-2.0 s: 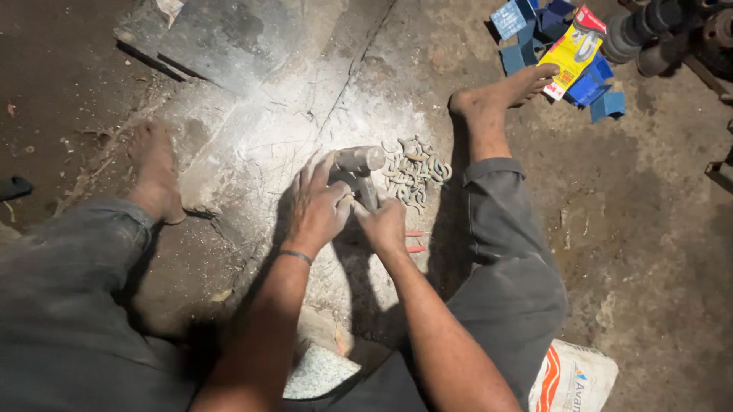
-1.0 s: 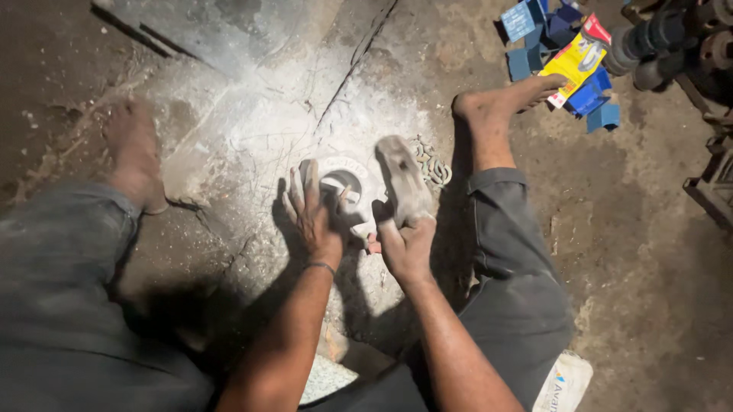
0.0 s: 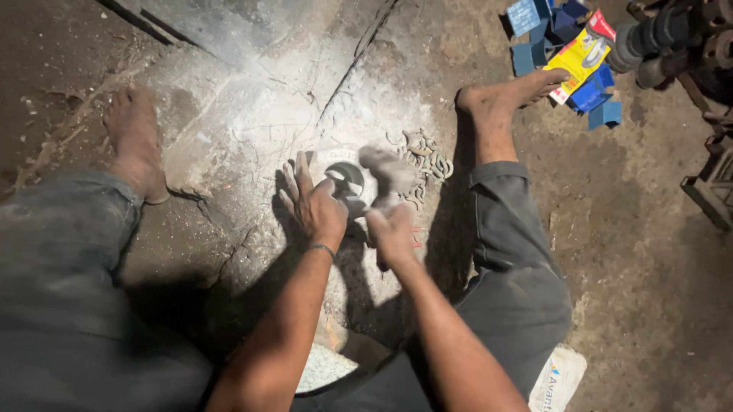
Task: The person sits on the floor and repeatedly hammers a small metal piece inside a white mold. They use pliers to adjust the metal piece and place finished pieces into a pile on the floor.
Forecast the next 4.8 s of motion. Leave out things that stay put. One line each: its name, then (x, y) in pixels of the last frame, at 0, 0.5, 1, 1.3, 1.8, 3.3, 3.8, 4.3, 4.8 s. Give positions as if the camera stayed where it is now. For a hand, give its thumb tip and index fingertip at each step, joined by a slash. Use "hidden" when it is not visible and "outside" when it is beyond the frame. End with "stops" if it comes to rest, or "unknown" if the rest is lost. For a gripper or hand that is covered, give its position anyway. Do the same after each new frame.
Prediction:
small sledge hammer with metal handle: (387, 185) (405, 183) (414, 173) (376, 171) (357, 188) (341, 257) stops
small copper metal piece: hidden (335, 190) (325, 179) (319, 173) (311, 167) (345, 204) (347, 197) (341, 205) (353, 200)
left hand: (336, 198)/(338, 192) (334, 192)/(334, 189) (323, 186)/(312, 164) (309, 178)/(305, 178) (299, 175)/(297, 173) (284, 57)/(272, 51) (291, 62)/(280, 51) (294, 69)/(283, 57) (297, 109)/(316, 99)
right hand: (370, 213)/(376, 226) (383, 210)/(380, 226) (393, 203)/(395, 222) (367, 203)/(374, 221) (353, 226)/(365, 230) (347, 207)/(352, 204) (348, 207)/(352, 201) (345, 212)/(343, 199) (354, 206)/(352, 195)

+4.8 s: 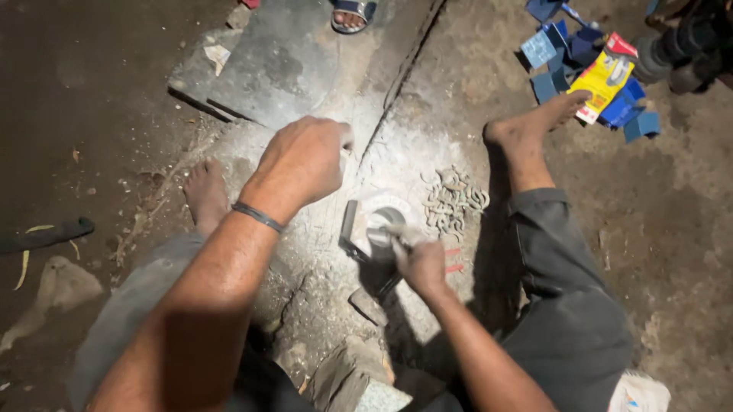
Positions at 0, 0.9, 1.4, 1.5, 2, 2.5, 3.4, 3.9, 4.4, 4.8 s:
red-handled pliers: (450, 260) (420, 264) (469, 273) (480, 244) (483, 221) (473, 223) (446, 229) (480, 225) (463, 230) (469, 229)
small copper metal piece: (389, 232) (420, 142) (423, 123) (424, 126) (433, 127) (438, 143) (433, 148) (435, 134) (443, 141) (445, 148)
left hand: (336, 159)/(351, 149) (426, 151)/(430, 158) (430, 129)/(427, 136) (430, 131)/(427, 137) (434, 141)/(432, 141) (440, 154)/(438, 152) (432, 154)/(433, 149) (434, 146)/(431, 146) (440, 155)/(442, 145) (440, 157)/(442, 148)
right hand: (391, 238)/(388, 228) (435, 260)/(436, 263) (468, 297)/(479, 295) (472, 278)/(481, 274) (465, 252)/(474, 234) (460, 254)/(466, 243) (435, 262)/(454, 287) (464, 267)/(474, 231) (452, 268)/(468, 285) (460, 269)/(459, 275)

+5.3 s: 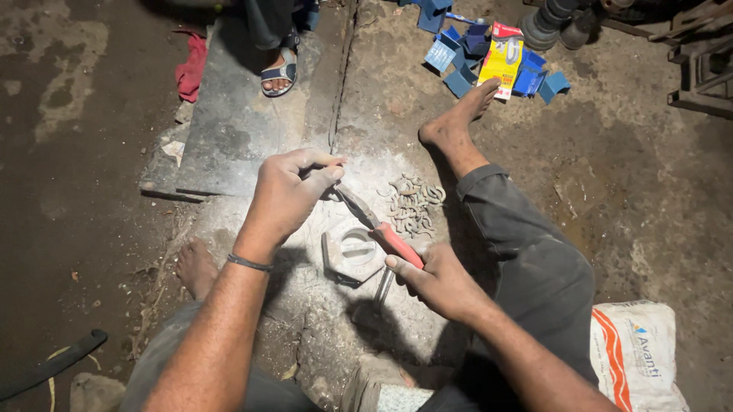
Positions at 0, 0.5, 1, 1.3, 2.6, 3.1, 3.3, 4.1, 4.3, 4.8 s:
red-handled pliers: (384, 231) (399, 214) (394, 214) (392, 211) (372, 247) (374, 242) (372, 243) (370, 243) (371, 242) (349, 249)
small copper metal piece: (340, 164) (339, 163) (346, 174) (346, 182) (336, 170) (327, 165) (329, 170) (326, 174) (327, 171) (321, 160)
left hand: (336, 172)/(340, 164) (338, 174)/(340, 174) (345, 186)/(349, 188) (346, 193)/(347, 196) (346, 175)/(350, 166) (340, 171)/(345, 161) (341, 173)/(345, 164) (335, 173)/(339, 165) (336, 173)/(340, 166) (321, 174)/(328, 168)
right hand: (390, 262)/(414, 286) (417, 251)/(411, 222) (421, 236)/(415, 217) (437, 230)/(424, 211) (393, 292)/(363, 300) (395, 291)/(362, 280) (389, 286)/(362, 295) (383, 282)/(366, 296) (378, 282)/(366, 300) (365, 290)/(356, 308)

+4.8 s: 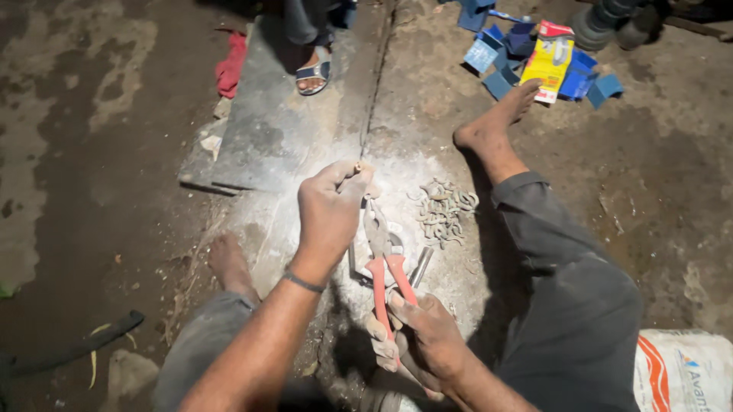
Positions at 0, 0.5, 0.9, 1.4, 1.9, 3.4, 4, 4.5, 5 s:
small sledge hammer with metal handle: (417, 275) (417, 275) (417, 275) (417, 275) (417, 275) (377, 250) (383, 256) (399, 320) (393, 304)
red-handled pliers: (384, 259) (387, 286) (377, 276) (372, 305) (404, 241) (368, 341) stops
small copper metal piece: (359, 168) (278, 127) (328, 165) (331, 158) (342, 166) (355, 239) (357, 241) (359, 247) (361, 246)
left hand: (358, 181)/(364, 175) (283, 130)/(290, 128) (336, 172)/(344, 169) (334, 166)/(336, 159) (343, 175)/(346, 172) (341, 249)/(347, 239) (342, 248)/(348, 238) (354, 241)/(356, 237) (358, 239)/(362, 235)
right hand: (398, 300)/(387, 318) (397, 329)/(394, 354) (387, 318)/(381, 327) (382, 332)/(385, 329) (410, 285)/(410, 258) (372, 266)/(372, 256) (373, 271)/(385, 274) (405, 332)/(413, 323) (411, 323)/(415, 318)

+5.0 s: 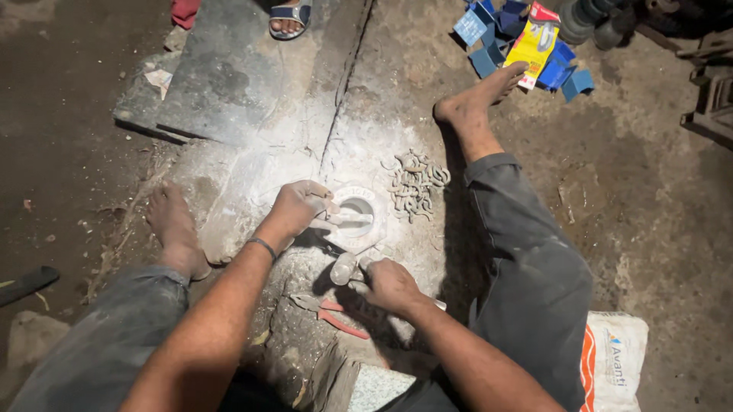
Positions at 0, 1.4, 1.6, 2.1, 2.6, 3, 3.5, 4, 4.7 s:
small sledge hammer with metal handle: (357, 272) (345, 271) (345, 271) (345, 271) (369, 263) (362, 280) (345, 217) (341, 214) (366, 201)
small copper metal piece: (329, 212) (352, 228) (358, 224) (345, 200) (328, 207) (327, 214) (326, 208) (321, 211) (333, 214)
left hand: (326, 203)/(330, 199) (258, 131)/(249, 119) (291, 136)/(277, 121) (337, 193)/(327, 197) (321, 209)/(325, 203) (320, 215)/(318, 209) (318, 215)/(319, 212) (315, 214)/(316, 202) (320, 220)/(316, 203)
right hand: (373, 291)/(376, 287) (356, 237)/(357, 232) (361, 232)/(361, 229) (353, 220)/(355, 215) (364, 273)/(366, 263) (376, 279)/(375, 269) (340, 230)/(348, 229) (339, 226)/(349, 232) (365, 213)/(363, 218)

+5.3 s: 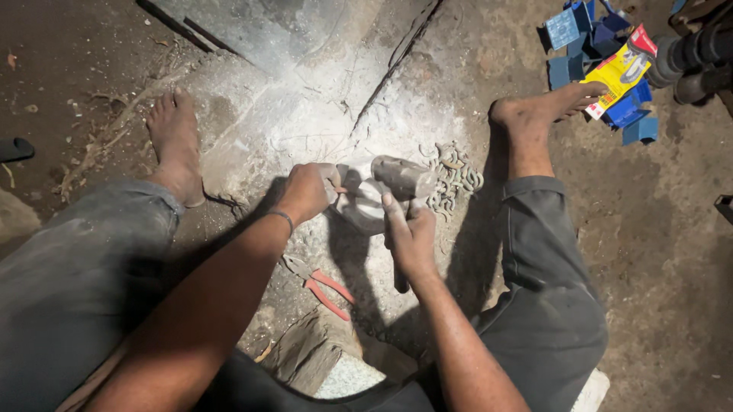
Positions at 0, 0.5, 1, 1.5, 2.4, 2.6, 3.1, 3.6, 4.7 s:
small sledge hammer with metal handle: (403, 192) (376, 201) (367, 207) (415, 202) (376, 209) (381, 204) (398, 206) (354, 263) (357, 265)
small copper metal piece: (341, 190) (340, 183) (341, 185) (344, 189) (339, 182) (341, 184) (344, 189) (343, 189) (374, 193)
left hand: (334, 188)/(337, 187) (331, 188)/(343, 182) (327, 182)/(341, 177) (335, 185)/(342, 184) (331, 184)/(341, 183) (332, 187)/(342, 181) (334, 189)/(341, 189) (353, 188)/(340, 186) (345, 93)/(334, 75)
right hand: (387, 197)/(390, 224) (359, 210)/(370, 218) (354, 220)/(373, 239) (396, 211)/(391, 230) (364, 214)/(375, 218) (368, 215)/(375, 211) (381, 219)/(384, 231) (368, 277)/(380, 275) (376, 200)/(385, 198)

